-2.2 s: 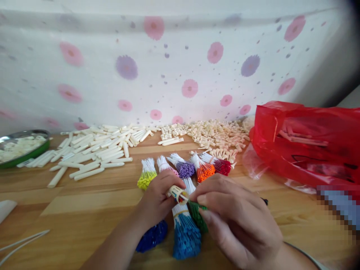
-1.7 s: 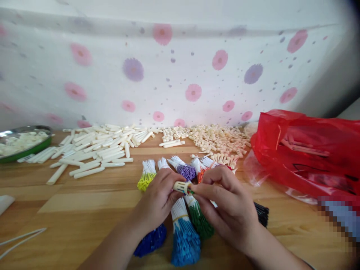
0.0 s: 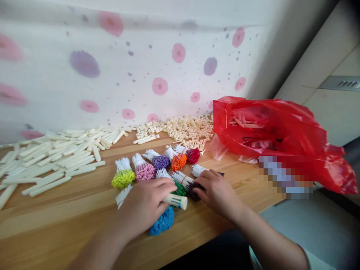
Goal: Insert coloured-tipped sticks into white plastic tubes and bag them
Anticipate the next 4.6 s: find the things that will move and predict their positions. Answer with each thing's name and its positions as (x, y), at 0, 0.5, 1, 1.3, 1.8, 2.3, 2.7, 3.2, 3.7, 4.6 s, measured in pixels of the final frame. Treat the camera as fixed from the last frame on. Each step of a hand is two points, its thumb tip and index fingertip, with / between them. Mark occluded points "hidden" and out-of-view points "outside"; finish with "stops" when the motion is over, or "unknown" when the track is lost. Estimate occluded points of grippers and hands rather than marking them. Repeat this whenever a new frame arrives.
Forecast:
white slotted plastic tube: (174, 200) (196, 216) (198, 218) (198, 217) (198, 216) (181, 193) (135, 168) (140, 178) (145, 186) (149, 187)
dark brown-tipped stick: hidden hidden hidden hidden hidden (202, 181) (149, 171) (154, 169) (153, 174) (150, 185)
left hand: (164, 198)/(178, 191) (186, 212)/(195, 201) (187, 212)/(191, 208) (187, 212)/(193, 205) (186, 210)/(192, 206) (180, 195)/(190, 186) (152, 172)/(153, 175) (152, 178)/(154, 175) (156, 185)/(154, 190) (157, 185)/(156, 190)
right hand: (196, 189)/(196, 188) (193, 182)/(194, 185) (191, 181)/(191, 183) (192, 183)/(191, 181) (194, 185)/(196, 184) (217, 184)/(216, 188) (154, 167)/(153, 159) (165, 167)/(161, 166) unknown

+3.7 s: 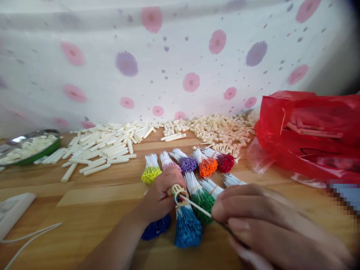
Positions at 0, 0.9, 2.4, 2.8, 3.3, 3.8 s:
white slotted plastic tube: (177, 191) (180, 193) (182, 176) (182, 183) (274, 234) (273, 225)
dark brown-tipped stick: (191, 184) (192, 202) (181, 175) hidden hidden hidden
left hand: (188, 193)/(185, 197) (189, 192)/(187, 197) (180, 177)/(177, 175) (176, 181)/(180, 179) (253, 225)/(272, 209) (250, 217)/(266, 201)

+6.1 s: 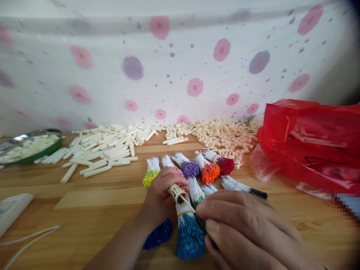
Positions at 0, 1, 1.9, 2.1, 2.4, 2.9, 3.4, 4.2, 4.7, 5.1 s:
white slotted plastic tube: (176, 192) (182, 183) (164, 169) (163, 169) (170, 172) (178, 188) (181, 190) (182, 191) (187, 191) (188, 191)
black-tipped stick: (196, 213) (182, 184) hidden hidden hidden hidden hidden hidden hidden hidden
small cream plastic end cap: hidden hidden hidden hidden (235, 158) (248, 159) (208, 197) (191, 198) (195, 185) (197, 183)
left hand: (191, 188)/(191, 187) (182, 183)/(182, 172) (174, 171)/(171, 177) (173, 171)/(170, 177) (178, 174)/(175, 180) (188, 189)/(185, 194) (190, 189)/(185, 195) (191, 193)/(187, 198) (195, 196)/(191, 197) (196, 196)/(193, 199)
right hand: (200, 244)/(198, 240) (195, 186)/(191, 189) (221, 147)/(220, 149) (223, 149)/(223, 146) (230, 160)/(230, 156) (248, 167)/(244, 159) (211, 207)/(208, 193) (194, 209)/(189, 196) (201, 182)/(195, 181) (201, 178)/(204, 191)

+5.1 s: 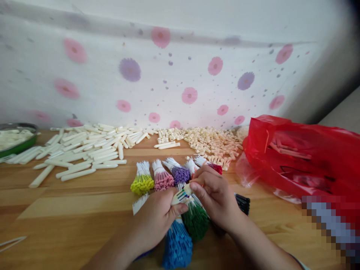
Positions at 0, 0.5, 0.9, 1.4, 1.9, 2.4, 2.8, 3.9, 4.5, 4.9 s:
white slotted plastic tube: (179, 197) (181, 193) (180, 192) (182, 193) (177, 193) stops
small cream plastic end cap: (188, 189) (192, 188) (189, 187) (190, 187) (188, 195) (187, 190) (187, 181) (182, 176) (184, 177) (184, 178)
left hand: (186, 202)/(183, 205) (182, 197)/(180, 199) (179, 195)/(176, 200) (183, 198)/(181, 205) (181, 198)/(181, 194) (182, 199)/(177, 201) (185, 198)/(186, 199) (184, 198)/(184, 205) (184, 199)/(185, 206) (183, 198)/(184, 201)
right hand: (192, 184)/(195, 196) (194, 179)/(204, 193) (190, 177)/(198, 192) (193, 184)/(198, 194) (196, 203)/(188, 196) (193, 191)/(189, 195) (185, 191)/(186, 181) (192, 184)/(187, 169) (189, 188)/(185, 169) (184, 191)/(181, 173)

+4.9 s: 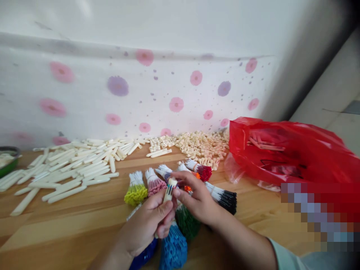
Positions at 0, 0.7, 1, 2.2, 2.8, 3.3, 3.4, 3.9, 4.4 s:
white slotted plastic tube: (168, 195) (265, 147) hidden hidden hidden hidden hidden hidden hidden
white slotted plastic tube: (157, 151) (157, 151) (157, 151) (148, 172) (130, 171) (137, 175) (137, 175) (137, 174) (153, 187)
left hand: (173, 200)/(175, 204) (158, 181)/(157, 183) (149, 177)/(148, 178) (143, 179)/(146, 175) (133, 178)/(132, 180) (140, 180)/(138, 181) (140, 180)/(139, 180) (140, 181)/(139, 179) (154, 194)/(151, 198)
right hand: (173, 193)/(169, 178) (283, 135)/(283, 134) (214, 155)/(214, 152) (154, 169)/(152, 165) (142, 196)/(142, 191) (140, 190)/(142, 185) (140, 189)/(142, 184) (140, 186)/(143, 181) (170, 198)/(166, 204)

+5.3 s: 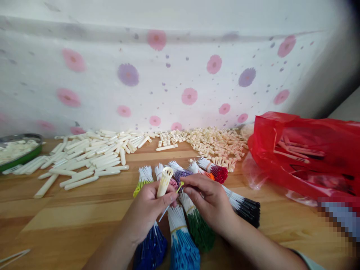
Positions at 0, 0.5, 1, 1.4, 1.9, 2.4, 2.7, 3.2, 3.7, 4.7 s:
white slotted plastic tube: (164, 182) (168, 196) (175, 209) (176, 209) (180, 198) (179, 195) (180, 194) (160, 171) (165, 186) (177, 220)
yellow-tipped stick: (171, 202) (204, 191) (213, 233) (209, 225) (195, 202) (186, 196) (186, 193) hidden hidden hidden
left hand: (177, 192)/(174, 198) (178, 197)/(176, 200) (186, 203)/(182, 211) (186, 202)/(181, 211) (174, 204)/(181, 186) (175, 201)/(175, 186) (177, 199)/(175, 184) (159, 178)/(157, 175) unknown
right hand: (187, 188)/(178, 181) (222, 196)/(216, 190) outside/(235, 257) (224, 253)/(219, 241) (205, 208)/(196, 204) (202, 199)/(193, 200) (198, 194)/(199, 203) (196, 178)/(193, 179) (169, 179)/(175, 180) (190, 198)/(190, 204)

